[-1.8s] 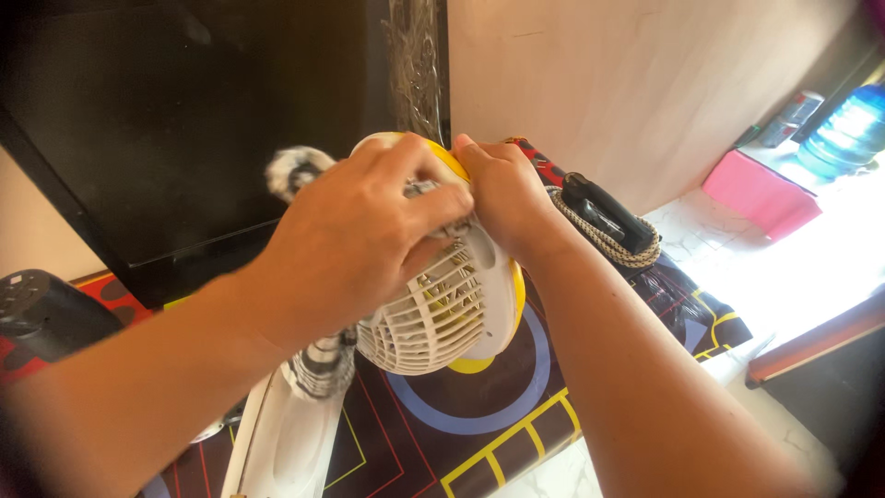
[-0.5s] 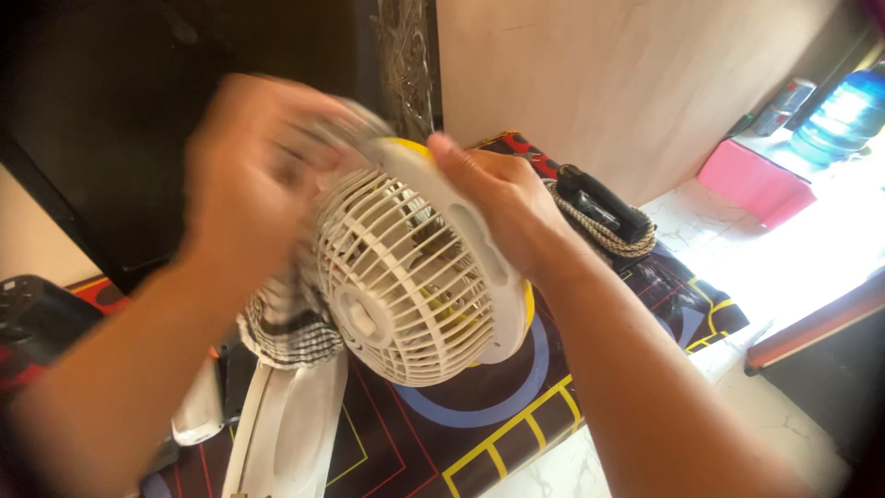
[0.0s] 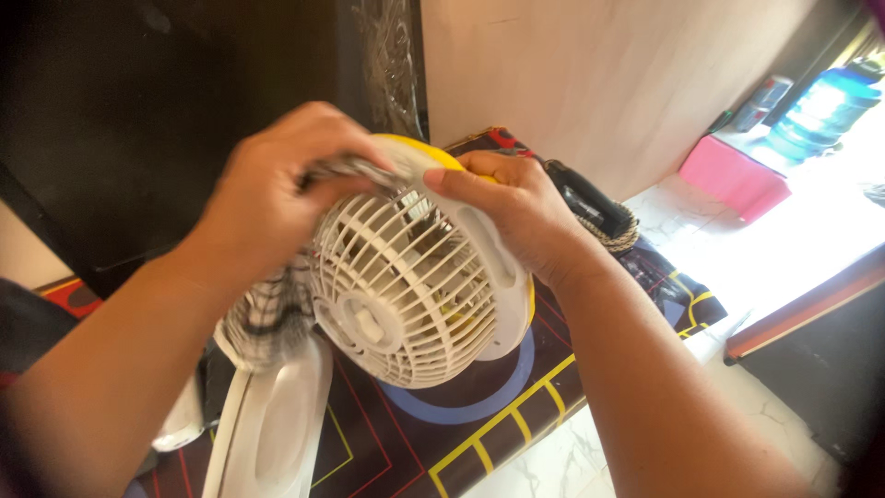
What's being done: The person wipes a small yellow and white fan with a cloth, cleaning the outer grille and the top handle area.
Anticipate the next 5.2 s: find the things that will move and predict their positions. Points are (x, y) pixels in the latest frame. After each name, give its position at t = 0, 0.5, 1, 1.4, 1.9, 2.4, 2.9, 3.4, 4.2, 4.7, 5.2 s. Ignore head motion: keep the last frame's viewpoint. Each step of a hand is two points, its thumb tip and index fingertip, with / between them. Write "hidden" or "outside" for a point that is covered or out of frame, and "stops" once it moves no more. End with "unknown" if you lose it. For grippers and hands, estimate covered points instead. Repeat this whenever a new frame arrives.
yellow and white minion fan: (422, 266) (434, 268) (431, 249) (431, 261) (430, 260) (415, 259) (420, 259) (421, 257) (410, 253) (414, 230) (412, 249)
black and white checkered cloth: (277, 290) (288, 352) (368, 352) (371, 321) (365, 311) (318, 310) (328, 319) (324, 288) (311, 290) (393, 317) (342, 252)
left hand: (368, 195)/(377, 168) (347, 282)/(373, 260) (393, 325)/(402, 305) (390, 207)/(381, 171) (339, 193)/(345, 175) (310, 233)/(291, 186) (320, 229)/(322, 213) (321, 196)/(320, 184) (298, 183)/(300, 156) (380, 366)/(433, 362) (334, 294)/(363, 243)
right hand: (431, 180)/(435, 197) (463, 176)/(460, 194) (446, 155)/(475, 159) (417, 157)/(460, 156) (428, 161)/(471, 164) (430, 153)/(471, 155) (441, 156)/(479, 158) (437, 156)/(481, 166) (416, 144)/(460, 154) (425, 141)/(462, 148) (401, 143)/(451, 153)

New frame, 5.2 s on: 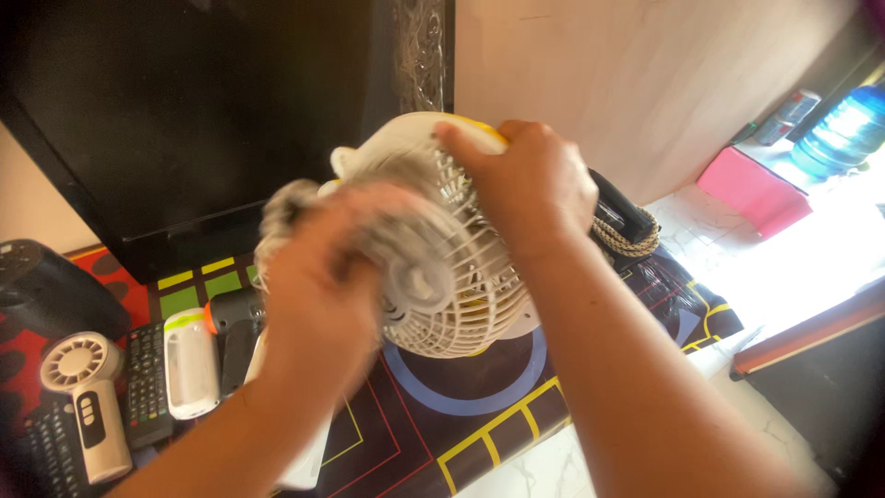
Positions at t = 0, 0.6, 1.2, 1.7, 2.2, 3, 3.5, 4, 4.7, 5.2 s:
yellow and white minion fan: (442, 238) (463, 255) (433, 249) (439, 237) (429, 239) (430, 243) (454, 263) (455, 229) (462, 225) (481, 267)
black and white checkered cloth: (380, 235) (376, 240) (319, 193) (324, 188) (308, 244) (313, 206) (396, 193) (380, 254) (402, 245) (423, 226)
left hand: (368, 277)/(403, 227) (372, 186)/(407, 146) (292, 146)/(300, 120) (302, 188)/(309, 154) (274, 199)/(273, 166) (302, 137)/(319, 125) (397, 223)/(431, 201) (389, 141)/(391, 100) (373, 255)/(412, 220) (445, 253)/(488, 212)
right hand: (442, 131)/(487, 145) (479, 147)/(519, 144) (450, 142)/(493, 154) (446, 131)/(494, 138) (448, 130)/(493, 145) (447, 132)/(492, 146) (446, 125)/(490, 142) (448, 149)/(441, 148) (452, 119)/(450, 146) (453, 125)/(438, 153)

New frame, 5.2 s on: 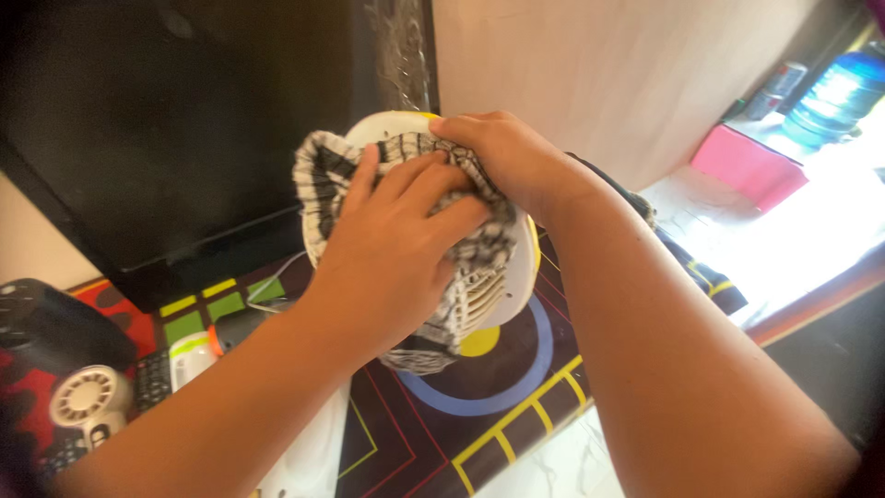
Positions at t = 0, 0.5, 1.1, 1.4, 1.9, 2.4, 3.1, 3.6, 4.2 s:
yellow and white minion fan: (477, 263) (462, 256) (466, 260) (459, 234) (459, 225) (450, 241) (439, 228) (434, 252) (445, 249)
black and white checkered cloth: (415, 228) (417, 212) (384, 284) (426, 318) (393, 287) (397, 200) (377, 148) (422, 139) (374, 221)
left hand: (439, 253)/(478, 209) (397, 200)/(431, 152) (402, 197)/(421, 150) (421, 331)/(459, 311) (394, 321)/(434, 300) (414, 231)/(425, 172) (380, 146)/(387, 146) (438, 152)/(399, 157) (400, 273)/(416, 224)
right hand: (437, 125)/(425, 154) (455, 131)/(441, 157) (475, 141)/(463, 159) (496, 135)/(483, 163) (485, 124)/(471, 154) (464, 133)/(474, 136) (476, 123)/(512, 123) stops

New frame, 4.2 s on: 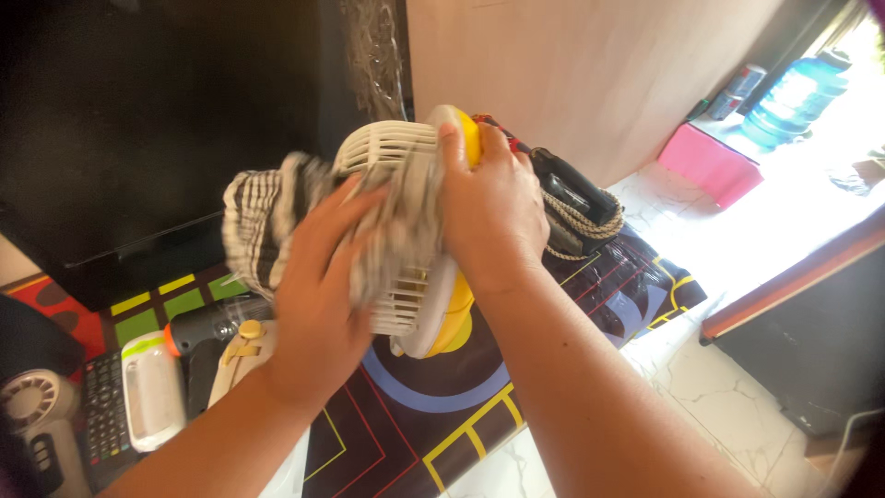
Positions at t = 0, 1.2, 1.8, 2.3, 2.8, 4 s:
yellow and white minion fan: (415, 249) (398, 232) (396, 233) (385, 223) (418, 216) (436, 227)
black and white checkered cloth: (339, 221) (285, 128) (316, 114) (299, 108) (315, 301) (369, 193)
left hand: (367, 275)/(383, 226) (284, 132)/(288, 104) (307, 132)/(302, 113) (295, 114)/(295, 118) (301, 351)/(316, 299) (321, 250)/(349, 188)
right hand: (449, 123)/(485, 125) (436, 128)/(463, 125) (429, 137)/(455, 129) (419, 108)/(450, 114) (468, 100)/(482, 120) (472, 105)/(486, 124)

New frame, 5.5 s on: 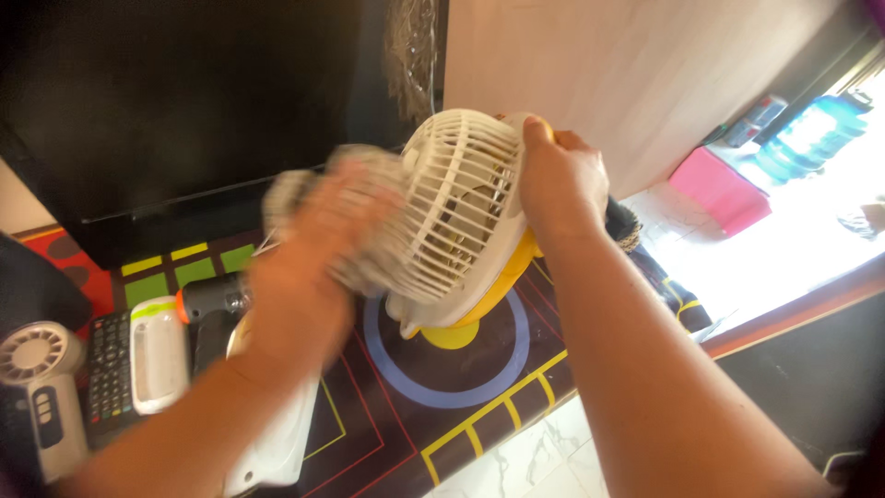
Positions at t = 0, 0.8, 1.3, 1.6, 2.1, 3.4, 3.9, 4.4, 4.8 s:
yellow and white minion fan: (463, 219) (481, 224) (510, 263) (516, 283) (477, 252) (437, 279) (430, 261) (437, 265) (433, 274)
black and white checkered cloth: (353, 221) (370, 270) (333, 293) (380, 304) (412, 236) (343, 175) (368, 84) (374, 202) (384, 178)
left hand: (326, 269)/(374, 203) (331, 234)/(340, 224) (318, 229)/(327, 217) (374, 284)/(379, 262) (413, 203)/(438, 158) (388, 204)/(419, 159) (394, 75)/(411, 43) (392, 117)/(380, 133) (403, 143)/(390, 111)
right hand: (533, 122)/(537, 141) (575, 141)/(573, 165) (595, 205)/(595, 203) (612, 245)/(611, 233) (546, 164)/(561, 151) (466, 200)/(510, 159) (429, 210)/(500, 179) (410, 218)/(470, 176) (415, 217)/(475, 185)

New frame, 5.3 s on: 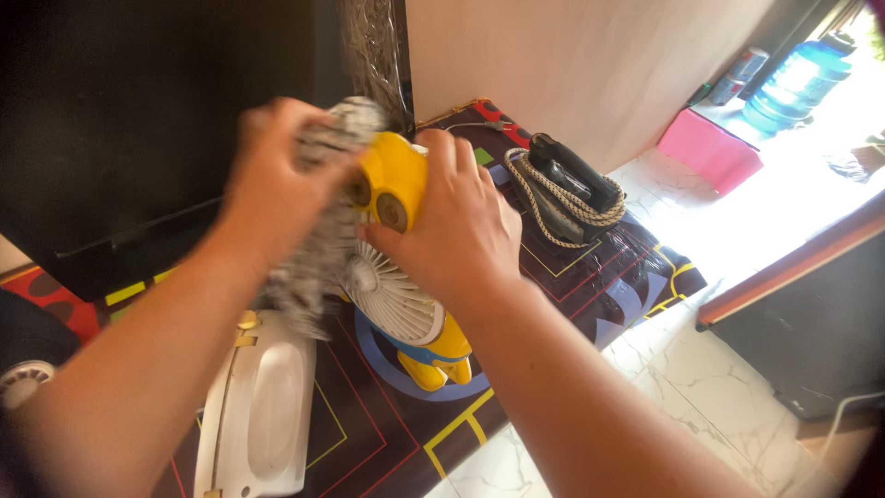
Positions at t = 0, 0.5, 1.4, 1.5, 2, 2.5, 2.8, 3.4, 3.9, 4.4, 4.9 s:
yellow and white minion fan: (401, 266) (393, 263) (399, 268) (397, 258) (392, 259) (389, 259) (389, 258) (387, 255) (389, 260) (384, 259) (375, 258)
black and white checkered cloth: (321, 214) (299, 241) (346, 212) (330, 219) (325, 197) (306, 228) (317, 236) (313, 252) (318, 225) (323, 223) (329, 287)
left hand: (364, 159)/(323, 119) (322, 128)/(308, 134) (365, 181)/(367, 159) (338, 125)/(333, 100) (325, 133)/(312, 131) (316, 141)/(304, 141) (311, 146)/(301, 150) (283, 161)/(280, 171) (294, 171)/(275, 159) (303, 184)/(292, 160) (299, 223)/(292, 213)
right hand: (368, 226)/(425, 156) (357, 212)/(411, 151) (364, 208)/(410, 157) (361, 205)/(412, 152) (360, 207)/(412, 157) (361, 203)/(415, 152) (359, 201)/(414, 150) (362, 236)/(409, 133) (377, 238)/(406, 135) stops

